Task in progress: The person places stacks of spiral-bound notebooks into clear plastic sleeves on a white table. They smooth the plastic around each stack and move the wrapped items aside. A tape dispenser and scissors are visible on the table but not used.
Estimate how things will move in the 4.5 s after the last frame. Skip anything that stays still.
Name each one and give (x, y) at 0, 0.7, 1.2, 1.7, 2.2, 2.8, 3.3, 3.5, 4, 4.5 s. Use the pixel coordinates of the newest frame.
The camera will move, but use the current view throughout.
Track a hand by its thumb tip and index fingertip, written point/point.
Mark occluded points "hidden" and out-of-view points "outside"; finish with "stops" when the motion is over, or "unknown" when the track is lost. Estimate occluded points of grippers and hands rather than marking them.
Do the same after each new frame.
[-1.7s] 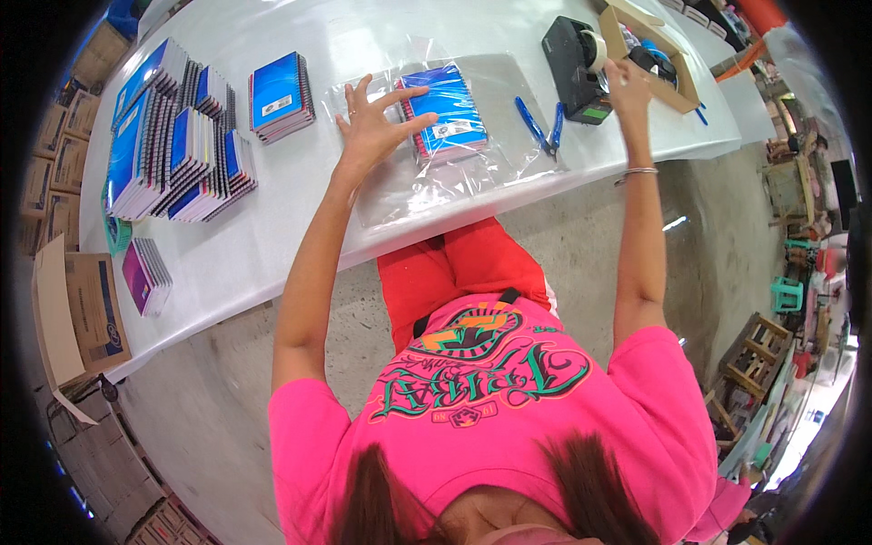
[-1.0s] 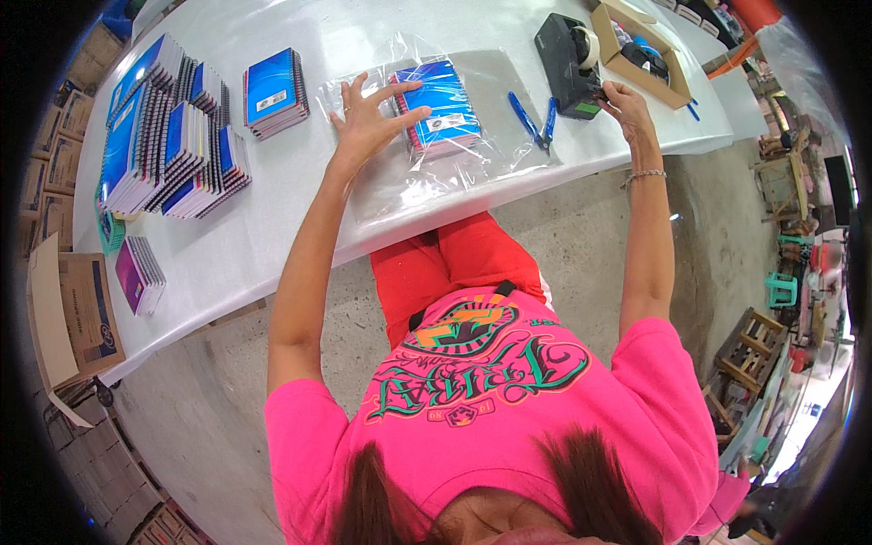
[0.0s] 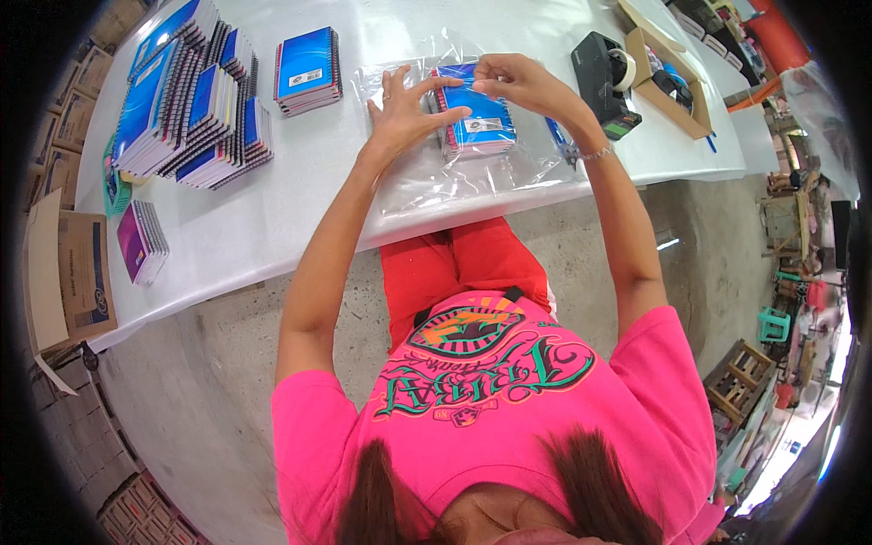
plastic-wrapped stack of spiral notebooks: (474, 109) (474, 107) (475, 109) (498, 118) (498, 118) (482, 117) (485, 123) (486, 122) (480, 116) (483, 124)
left hand: (470, 122)/(453, 85) (453, 120)/(431, 100) (458, 93)/(421, 79) (473, 127)/(432, 50) (485, 60)/(468, 35) (472, 120)/(460, 90) (475, 97)/(466, 87) (471, 92)/(463, 77) (459, 79)/(458, 66) (462, 88)/(469, 82)
right hand: (477, 89)/(485, 89) (463, 101)/(497, 94) (492, 87)/(499, 73) (504, 128)/(529, 59) (552, 79)/(557, 57) (490, 125)/(490, 89) (489, 96)/(484, 77) (493, 87)/(489, 49) (487, 82)/(468, 66) (492, 112)/(475, 82)

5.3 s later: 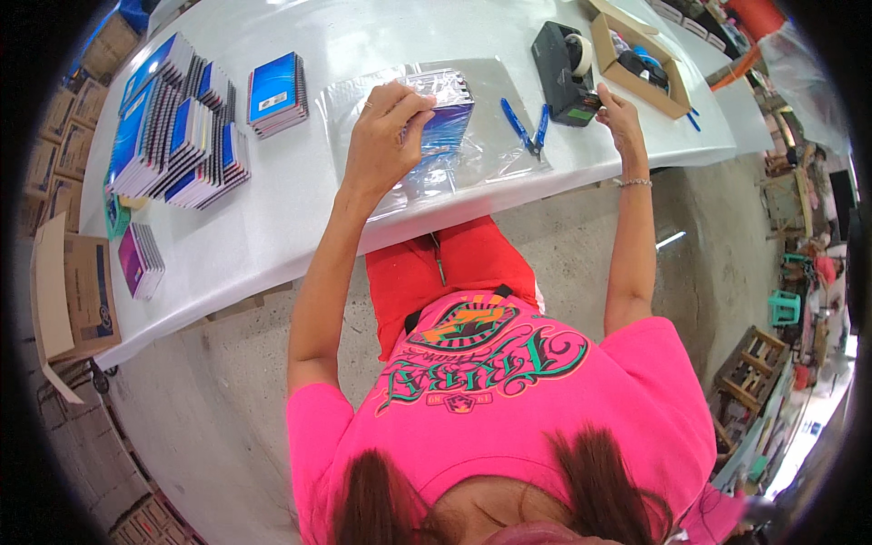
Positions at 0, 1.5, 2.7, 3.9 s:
plastic-wrapped stack of spiral notebooks: (441, 114) (429, 115) (416, 75) (421, 131)
left hand: (424, 116)/(431, 103) (423, 120)/(431, 112) (402, 77)/(344, 30) (402, 95)/(387, 85)
right hand: (595, 82)/(587, 92) (442, 101)/(452, 120) (432, 133)/(436, 99) (439, 91)/(434, 75)

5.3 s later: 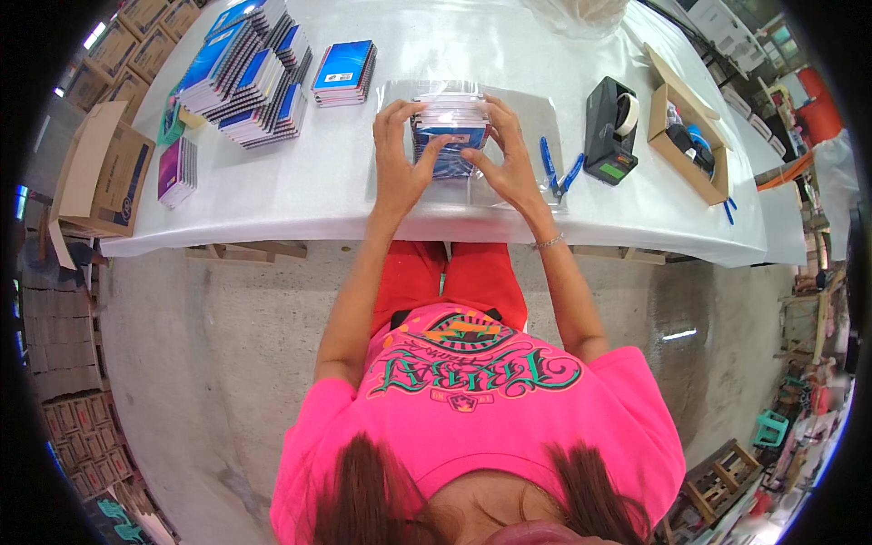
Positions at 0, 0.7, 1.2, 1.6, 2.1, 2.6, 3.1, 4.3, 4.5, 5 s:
left hand: (448, 139)/(423, 105) (447, 119)/(443, 114) (447, 113)/(439, 94) (438, 104)/(443, 92) (439, 109)/(449, 104) (444, 137)/(452, 118) (454, 132)/(459, 120) (452, 137)/(458, 135) (451, 137)/(459, 134) (450, 145)/(469, 114)
right hand: (462, 152)/(485, 102) (468, 120)/(471, 116) (469, 102)/(460, 84) (470, 101)/(457, 95) (464, 127)/(457, 100) (530, 119)/(546, 98) (633, 146)/(632, 155) (469, 116)/(475, 136) (468, 121)/(475, 141) (470, 132)/(475, 153)

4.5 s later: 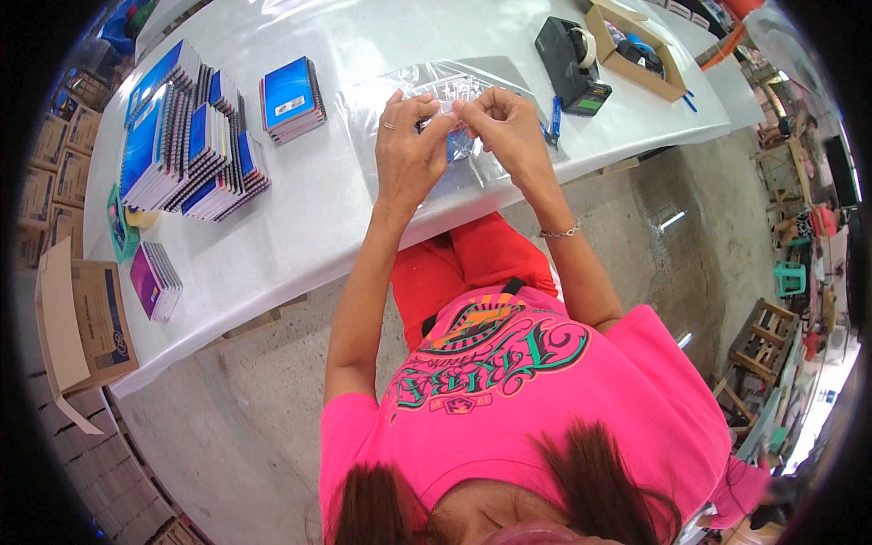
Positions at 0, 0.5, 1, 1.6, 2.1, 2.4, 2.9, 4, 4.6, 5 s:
plastic-wrapped stack of spiral notebooks: (451, 120) (456, 120) (449, 111) (152, 298) (142, 274) stops
stack of blue spiral notebooks: (292, 99) (292, 99) (292, 99) (292, 99) (292, 99) (292, 99) (253, 135) (410, 125) (438, 120) (455, 114)
left hand: (443, 125)/(452, 119) (447, 133)/(458, 96) (467, 124)/(451, 81) (165, 325)/(122, 288) (174, 279)/(156, 274) (286, 139)/(271, 126) (249, 94)/(257, 102) (392, 156)/(361, 140) (429, 151)/(389, 112) (438, 122)/(400, 102)
right hand: (459, 104)/(470, 120) (462, 114)/(472, 132) (465, 153)/(490, 149) (526, 96)/(534, 101) (353, 98)/(356, 89) (314, 80)/(337, 69) (281, 104)/(288, 101) (430, 168)/(435, 102) (460, 152)/(456, 95) (473, 128)/(457, 95)

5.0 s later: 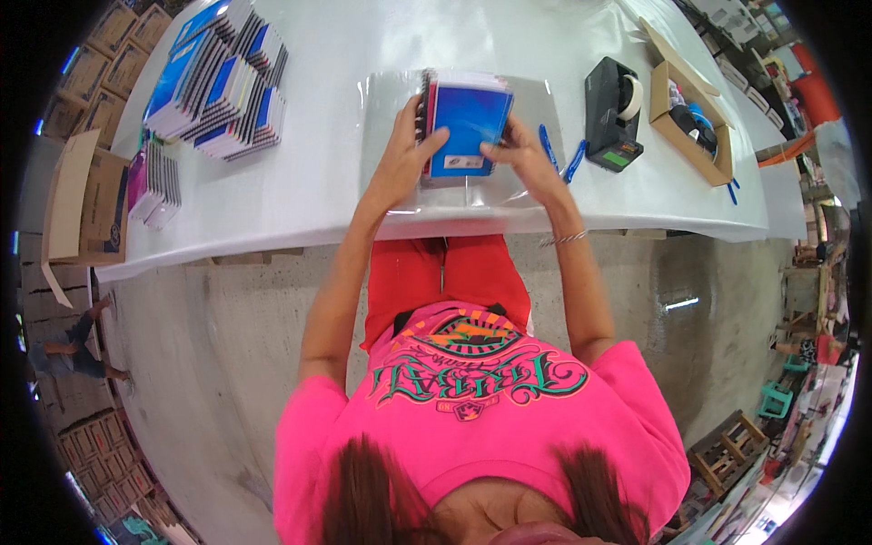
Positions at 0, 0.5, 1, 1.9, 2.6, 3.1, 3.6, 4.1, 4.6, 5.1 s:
clear plastic sheet: (461, 150) (461, 150) (461, 150) (457, 138) stops
left hand: (445, 130)/(421, 100) (453, 107)/(452, 125) (449, 108)/(432, 117) (546, 171)/(540, 159) (544, 172)/(540, 161) (472, 198)/(498, 195) (428, 197)/(416, 173) (425, 157)/(418, 155) (409, 174)/(398, 161) (416, 190)/(400, 147)
right hand: (480, 146)/(481, 108) (485, 119)/(482, 127) (485, 123)/(477, 130) (569, 160)/(573, 151) (535, 135)/(550, 110) (546, 153)/(557, 123) (550, 157)/(563, 122) (551, 157)/(552, 125) (541, 155)/(559, 114) (535, 159)/(517, 144)

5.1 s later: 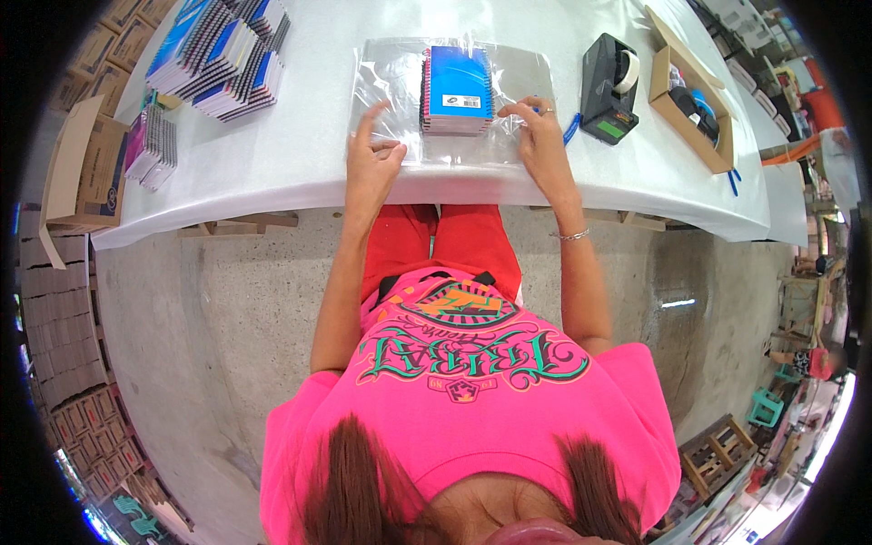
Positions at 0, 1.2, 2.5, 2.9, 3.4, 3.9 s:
left hand: (404, 150)/(390, 109) (448, 138)/(414, 118) (399, 63)/(398, 64) (422, 51)/(412, 53) (448, 58)/(435, 56) (444, 62)/(438, 62)
right hand: (526, 125)/(507, 109) (492, 141)/(495, 113) (522, 71)/(518, 78) (495, 63)/(501, 73) (469, 67)/(475, 65) (467, 77)/(471, 70)

